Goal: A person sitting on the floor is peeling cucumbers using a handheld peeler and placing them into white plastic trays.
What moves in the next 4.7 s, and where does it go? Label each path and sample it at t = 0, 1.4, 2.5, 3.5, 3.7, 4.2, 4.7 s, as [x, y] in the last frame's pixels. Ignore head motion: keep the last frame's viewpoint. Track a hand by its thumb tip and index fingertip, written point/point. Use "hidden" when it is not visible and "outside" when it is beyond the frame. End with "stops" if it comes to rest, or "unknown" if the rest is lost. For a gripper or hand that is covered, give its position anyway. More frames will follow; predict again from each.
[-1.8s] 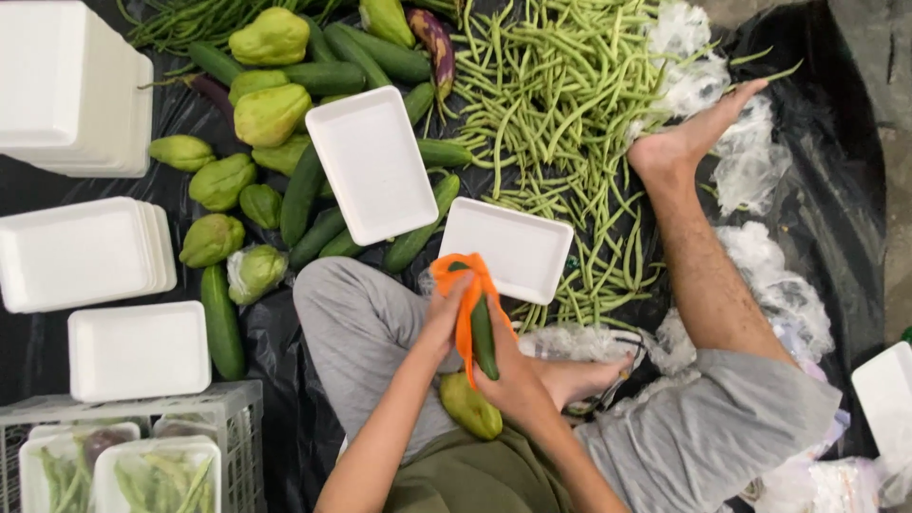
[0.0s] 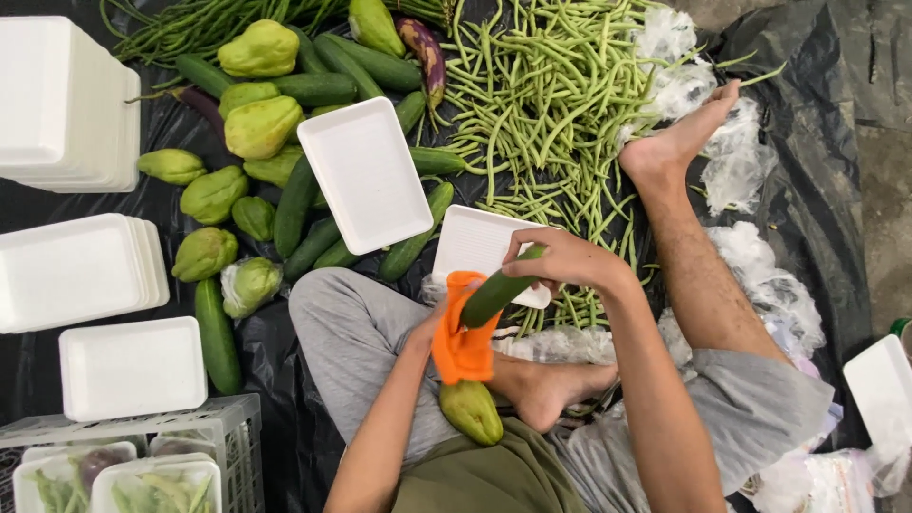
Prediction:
dark green cucumber: [503, 286] [468, 292] [477, 294] [475, 288] stops
orange cloth: [463, 335] [495, 326] [472, 277] [500, 264] [491, 286] [496, 262] [493, 291]
left hand: [477, 298]/[475, 287] [479, 280]/[483, 279] [465, 280]/[474, 282] [458, 270]/[477, 273] [438, 268]/[472, 266] [446, 264]/[476, 267] [456, 259]/[473, 268]
right hand: [643, 159]/[637, 146] [501, 309]/[514, 295] [461, 286]/[467, 255] [461, 248]/[478, 230] [453, 277]/[469, 256] [461, 251]/[473, 225] [454, 298]/[471, 279]

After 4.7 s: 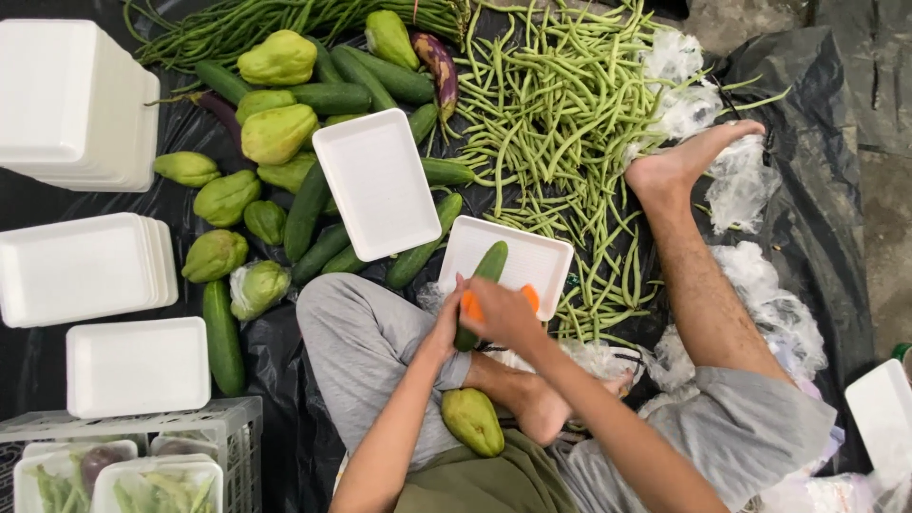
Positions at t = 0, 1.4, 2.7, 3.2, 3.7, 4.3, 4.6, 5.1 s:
orange cloth: [497, 302] [502, 271] [524, 306] [526, 272] [501, 310] [497, 292] [500, 320] [527, 274]
left hand: [462, 270]/[477, 279] [475, 284]/[483, 280] [469, 276]/[479, 282] [492, 288]/[495, 287] [473, 279]/[486, 287] [479, 287]/[484, 286] [469, 281]/[482, 284] [480, 283]/[490, 286]
right hand: [459, 308]/[476, 289] [476, 260]/[482, 244] [474, 321]/[472, 307] [502, 256]/[510, 238] [484, 307]/[478, 298] [489, 294]/[486, 276] [486, 325]/[478, 304] [515, 264]/[511, 242]

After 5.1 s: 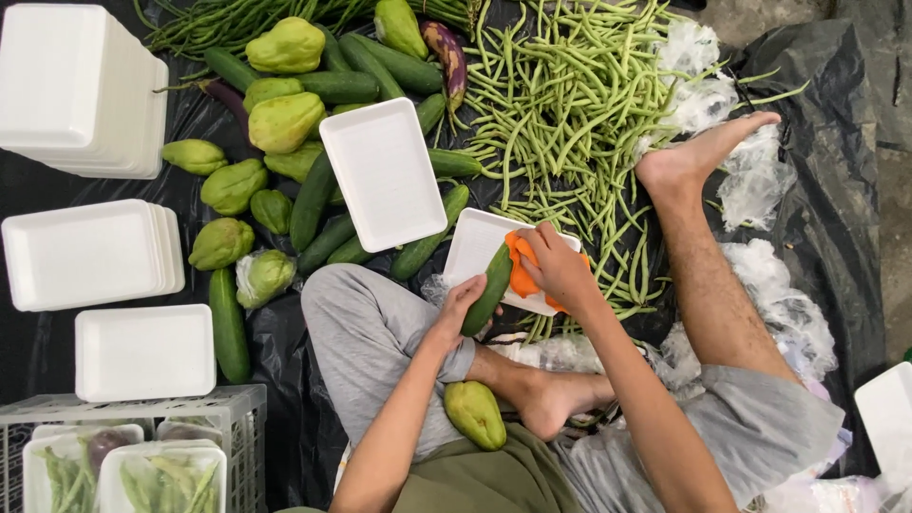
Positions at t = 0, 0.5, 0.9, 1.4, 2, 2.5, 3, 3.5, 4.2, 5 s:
orange cloth: [533, 269] [503, 314] [518, 269] [491, 327] [507, 283] [534, 291] [479, 295] [507, 255] [485, 277] [480, 300]
left hand: [485, 277]/[495, 281] [468, 269]/[484, 270] [476, 275]/[492, 280] [462, 263]/[483, 272] [476, 274]/[492, 282] [489, 275]/[494, 280] [469, 268]/[487, 277] [479, 276]/[493, 284] [468, 276]/[489, 291] [462, 278]/[485, 285]
right hand: [521, 258]/[518, 236] [479, 320]/[480, 298] [506, 257]/[513, 237] [479, 333]/[467, 311] [499, 273]/[495, 249] [523, 270]/[516, 249] [473, 307]/[487, 281] [517, 267]/[505, 238] [503, 295]/[485, 269] [506, 313]/[478, 294]

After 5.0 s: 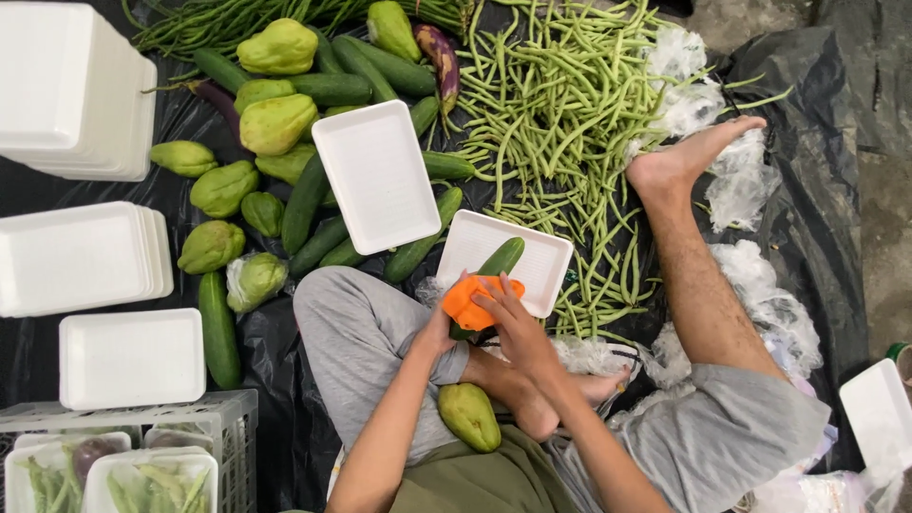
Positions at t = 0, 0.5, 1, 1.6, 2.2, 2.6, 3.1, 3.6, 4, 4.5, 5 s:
orange cloth: [475, 301] [482, 279] [484, 284] [492, 272] [469, 314] [490, 269] [478, 290] [476, 294] [493, 266] [480, 307] [476, 296]
left hand: [456, 280]/[479, 287] [461, 282]/[478, 286] [461, 270]/[489, 287] [463, 272]/[489, 295] [461, 263]/[484, 273] [473, 278]/[482, 272] [470, 276]/[484, 284] [452, 269]/[484, 279] [475, 272]/[490, 293] [472, 273]/[488, 283] [465, 269]/[484, 282]
right hand: [500, 314]/[472, 295] [482, 301]/[477, 270] [474, 291]/[496, 264] [487, 284]/[500, 263] [469, 322]/[488, 286] [493, 273]/[497, 260] [481, 283]/[483, 266] [468, 300]/[475, 284] [493, 273]/[496, 254] [480, 318]/[482, 292] [474, 303]/[481, 280]

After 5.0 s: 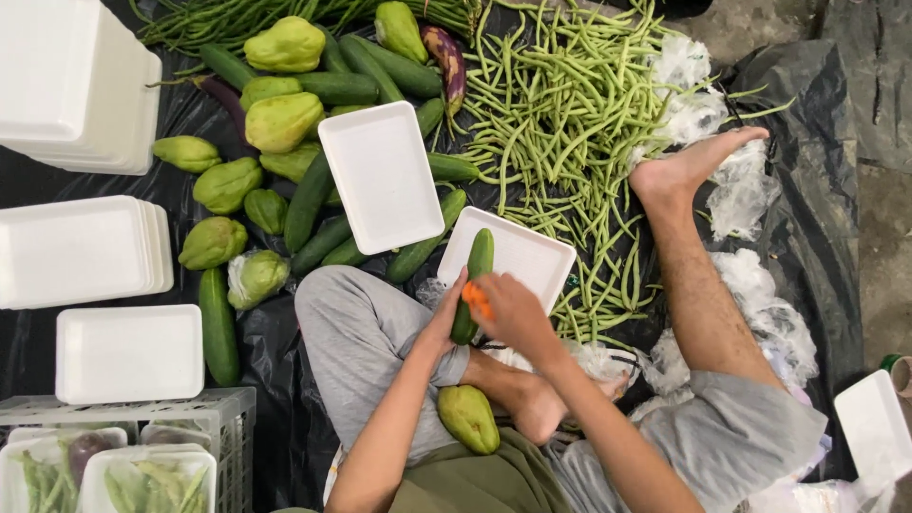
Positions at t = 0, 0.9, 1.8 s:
orange cloth: [476, 299] [482, 330] [470, 314]
left hand: [465, 272]/[482, 286] [470, 275]/[481, 265] [458, 274]/[484, 276]
right hand: [473, 306]/[481, 283] [479, 337]/[483, 317] [468, 319]/[468, 299]

